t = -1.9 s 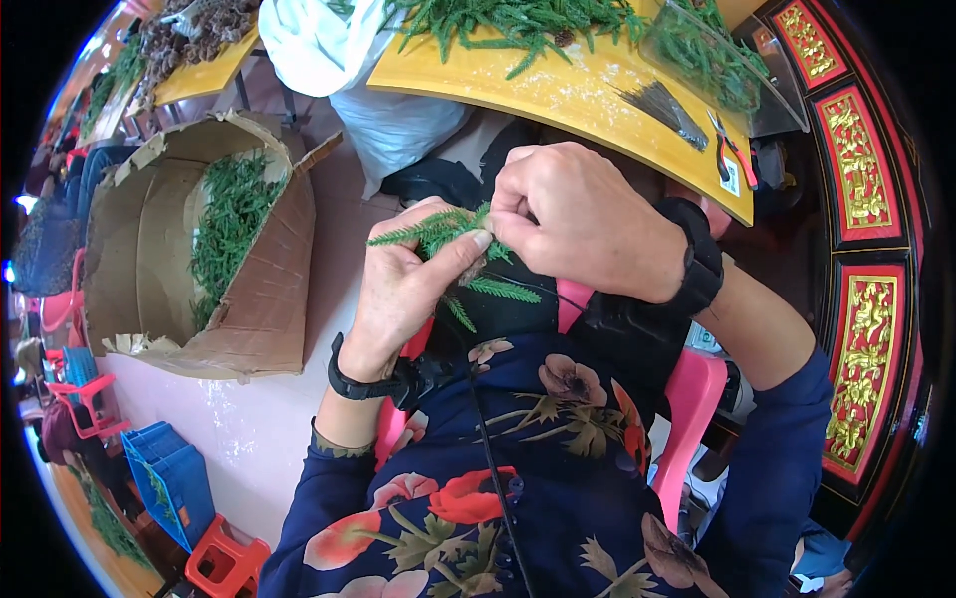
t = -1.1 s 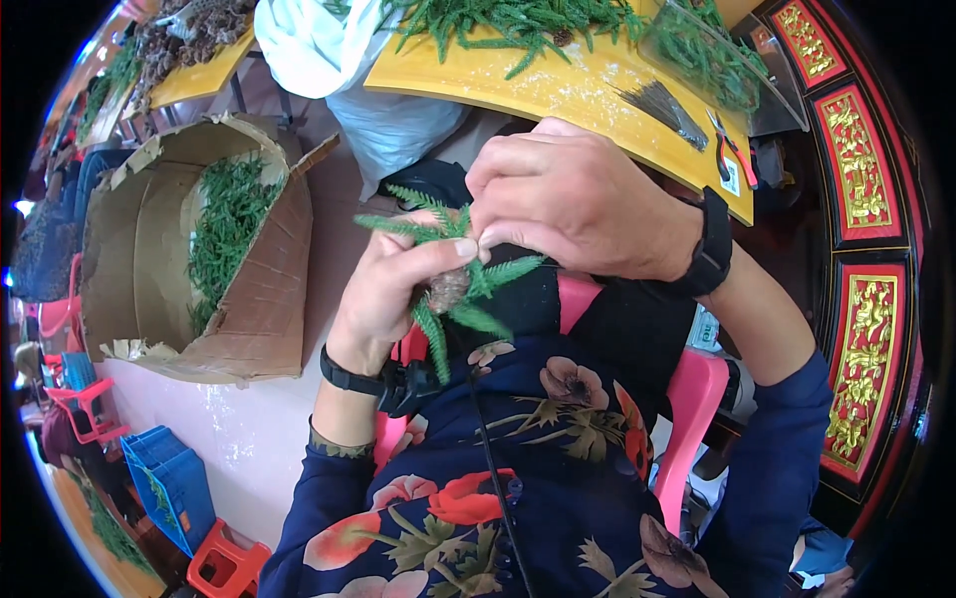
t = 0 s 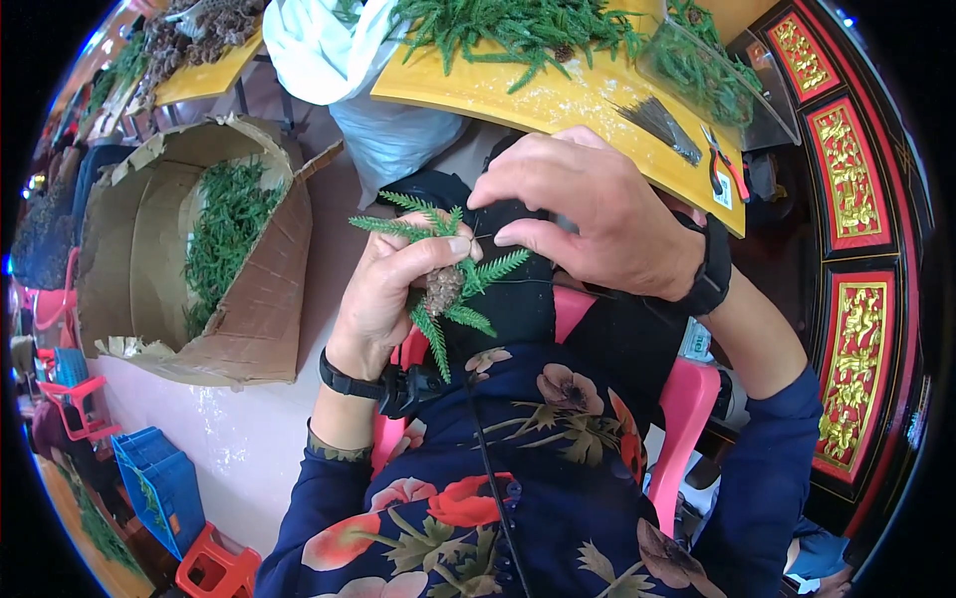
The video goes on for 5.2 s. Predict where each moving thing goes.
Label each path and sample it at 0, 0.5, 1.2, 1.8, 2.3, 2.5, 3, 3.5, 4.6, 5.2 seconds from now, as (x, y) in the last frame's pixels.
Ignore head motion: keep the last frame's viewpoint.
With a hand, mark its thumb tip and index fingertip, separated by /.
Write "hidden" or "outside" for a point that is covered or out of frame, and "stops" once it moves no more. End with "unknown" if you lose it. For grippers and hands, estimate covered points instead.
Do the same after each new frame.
green fir sprig with wired pine cone: (444, 271) (443, 274) (442, 268) (452, 267) (440, 260) (450, 260) (448, 256) (454, 275) (448, 308) (455, 269)
red and black needle-nose pliers: (717, 158) (717, 158) (717, 158) (717, 158) (717, 158) (717, 158) (726, 162) (723, 170) (524, 257) (536, 245)
left hand: (456, 242)/(466, 237) (460, 249)/(468, 245) (451, 239)/(465, 237) (471, 245)/(475, 242) (445, 230)/(450, 223) (454, 227)/(460, 214) (458, 221)/(458, 211) (470, 235)/(476, 232) (472, 273)/(484, 271) (468, 228)/(475, 219)
right hand: (510, 230)/(496, 212) (508, 238)/(495, 223) (508, 228)/(483, 215) (502, 233)/(506, 226) (681, 130)/(706, 119) (706, 181)/(723, 165) (713, 182)/(735, 176) (690, 181)/(702, 172) (561, 216)/(537, 187) (562, 262)/(556, 241)

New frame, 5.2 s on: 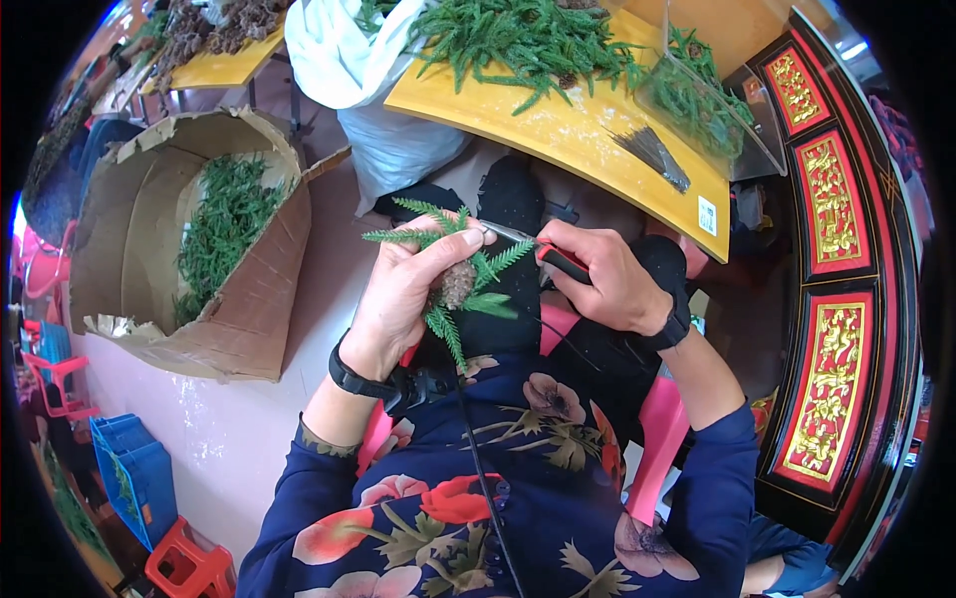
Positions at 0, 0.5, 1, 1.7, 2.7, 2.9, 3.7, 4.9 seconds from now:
green fir sprig with wired pine cone: (456, 272) (458, 265) (453, 257) (449, 255) (455, 251) (445, 254) (466, 258) (472, 250)
red and black needle-nose pliers: (538, 248) (544, 248) (540, 252) (538, 247) (561, 233) (671, 197) (595, 244) (553, 239)
left hand: (471, 235)/(478, 228) (471, 231)/(476, 226) (467, 227)/(474, 219) (464, 229)/(471, 221) (457, 228)/(458, 218) (440, 223)/(445, 213) (472, 234)/(480, 221) (468, 224)/(475, 222)
right hand: (554, 275)/(549, 255) (558, 278)/(551, 250) (550, 285)/(551, 258) (545, 279)/(554, 248) (541, 266)/(553, 262) (634, 200)/(647, 213) (589, 275)/(604, 250) (554, 264)/(569, 233)

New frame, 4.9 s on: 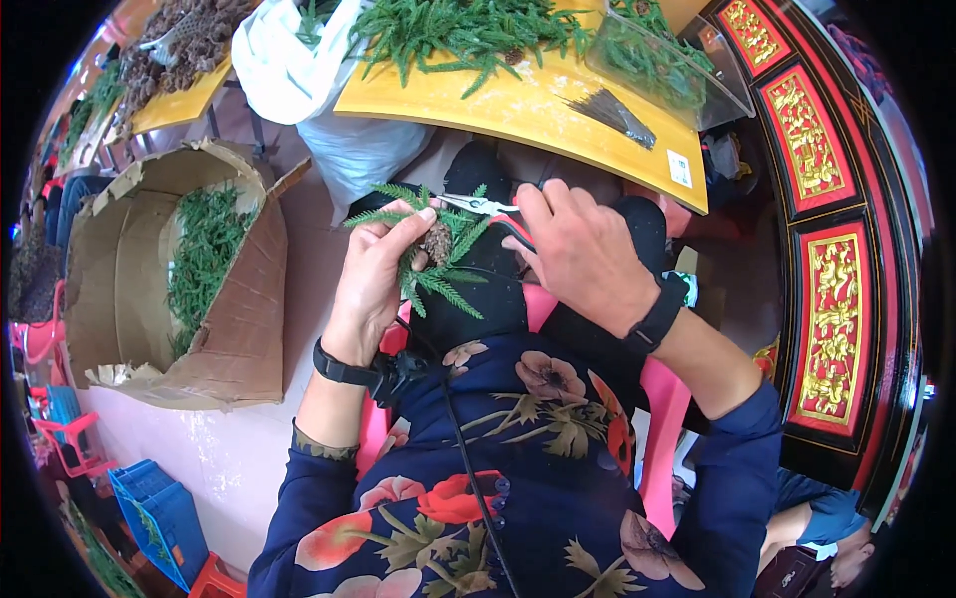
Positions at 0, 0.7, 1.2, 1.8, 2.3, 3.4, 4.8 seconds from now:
green fir sprig with wired pine cone: (435, 239) (429, 236) (434, 241) (436, 245) (436, 251) outside hidden
red and black needle-nose pliers: (499, 211) (507, 211) (497, 224) (499, 230) (502, 242) (714, 34) (680, 141)
left hand: (427, 213)/(435, 211) (424, 209)/(428, 208) (432, 216)/(436, 196) (431, 219)/(426, 198) (433, 225)/(426, 198) (432, 220)/(424, 188) (462, 248)/(453, 226)
right hand: (520, 239)/(531, 206) (552, 232)/(546, 176) (516, 274)/(514, 236) (520, 277)/(511, 237) (520, 300)/(519, 253) (682, 41)/(693, 73) (571, 86)/(576, 92)

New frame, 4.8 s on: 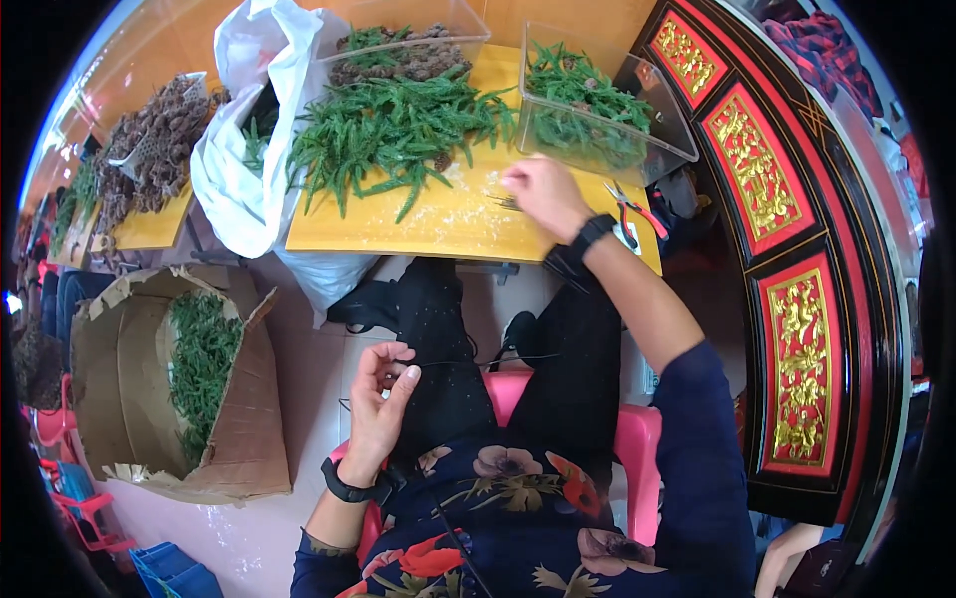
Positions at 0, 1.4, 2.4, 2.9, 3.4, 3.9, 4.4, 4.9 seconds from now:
small brown pine cone: (442, 160) (397, 326) (405, 372) (401, 358) (398, 353) (403, 358) (396, 365) (397, 377)
left hand: (416, 372)/(406, 352) (401, 323)/(410, 305) (390, 383)/(396, 361) (392, 376)/(387, 341) (395, 381)/(380, 344) (396, 384)/(390, 353) (374, 385)/(383, 360) (372, 394)/(386, 370)
right hand: (503, 181)/(510, 183) (538, 197)/(546, 197) (409, 382)/(387, 361) (435, 378)/(432, 369) (427, 384)/(425, 377) (418, 376)/(420, 372) (424, 381)/(421, 377) (418, 388)/(414, 384)

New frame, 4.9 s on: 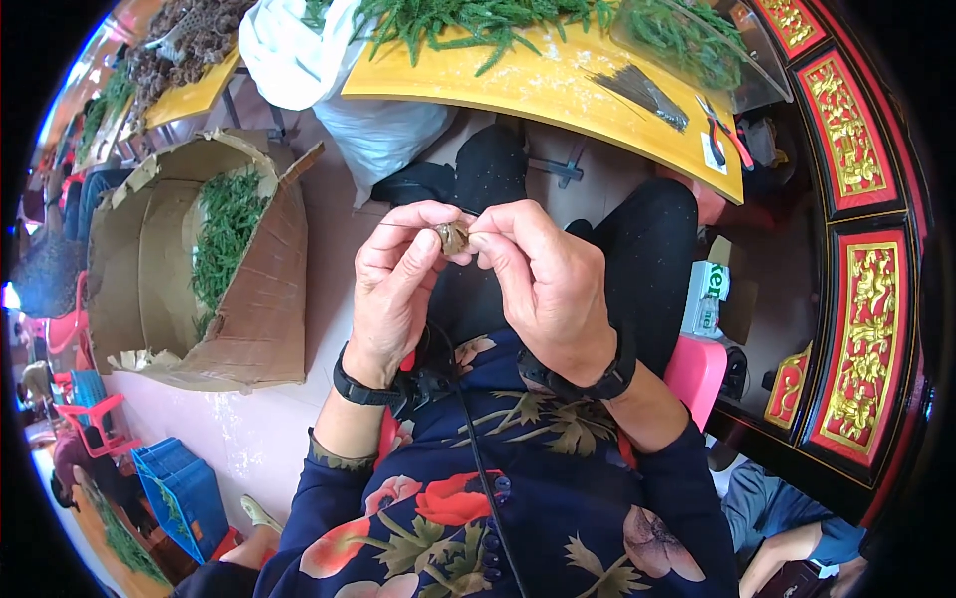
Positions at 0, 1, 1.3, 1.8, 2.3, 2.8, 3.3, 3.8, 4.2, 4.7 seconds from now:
small brown pine cone: (451, 239) (399, 282) (416, 288) (410, 265) (428, 271) hidden hidden hidden hidden (456, 257)
thin dark wire: hidden hidden hidden (373, 241) hidden hidden hidden hidden hidden (486, 232)
left hand: (427, 236)/(449, 210) (376, 282)/(399, 260) (394, 286)/(418, 269) (383, 257)/(411, 243) (400, 265)/(427, 255) (442, 260)/(446, 247) (454, 257)/(431, 221) (494, 250)/(506, 260) (501, 244)/(511, 254) (469, 256)/(477, 259)
right hand: (487, 235)/(485, 228) (440, 262)/(437, 258) (452, 261)/(447, 259) (461, 256)/(457, 239) (454, 241)/(446, 240) (470, 245)/(464, 234) (462, 230)/(453, 217) (490, 229)/(492, 228) (514, 222)/(507, 222) (491, 254)/(496, 247)

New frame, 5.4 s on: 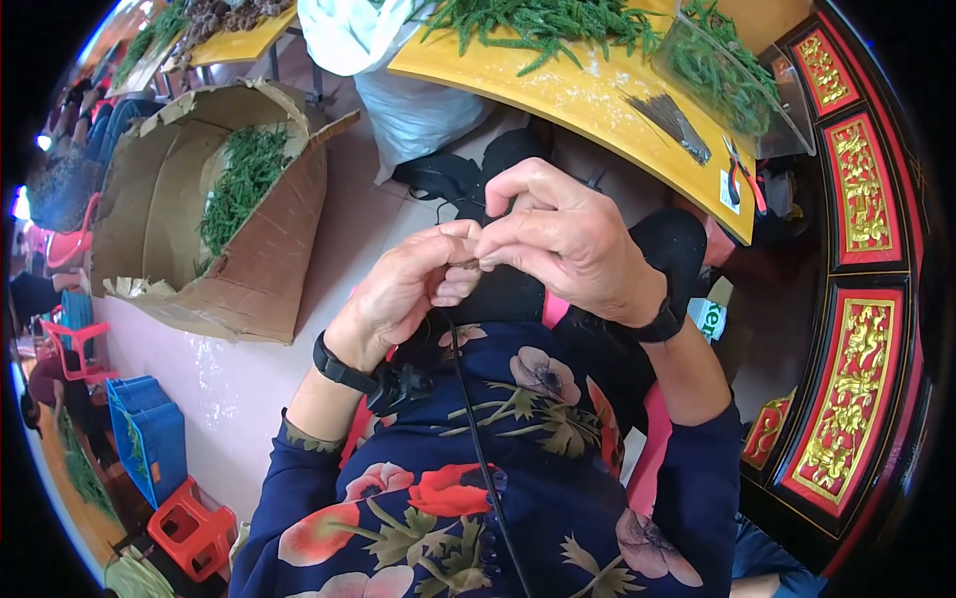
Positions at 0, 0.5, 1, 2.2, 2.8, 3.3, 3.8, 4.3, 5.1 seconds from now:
small brown pine cone: (468, 244) (467, 251) (479, 247) (480, 232) (484, 234) (491, 199) (559, 180) (611, 198) (629, 183)
thin dark wire: (442, 209) (444, 210) (497, 232) (516, 241) (514, 207) (512, 176) hidden hidden hidden
left hand: (472, 243)/(484, 256) (461, 243)/(479, 251) (468, 233)/(483, 240) (487, 234)/(496, 229) (490, 230)/(500, 223) (508, 200)/(503, 189) (566, 175)/(554, 164) (472, 23)/(455, 2) (503, 68)/(513, 67)
right hand: (497, 253)/(489, 236) (498, 241)/(488, 227) (502, 244)/(503, 228) (527, 237)/(521, 216) (527, 238)/(529, 219) (529, 196)/(517, 196) (586, 173)/(574, 171) (637, 195)/(629, 191) (649, 174)/(642, 169)

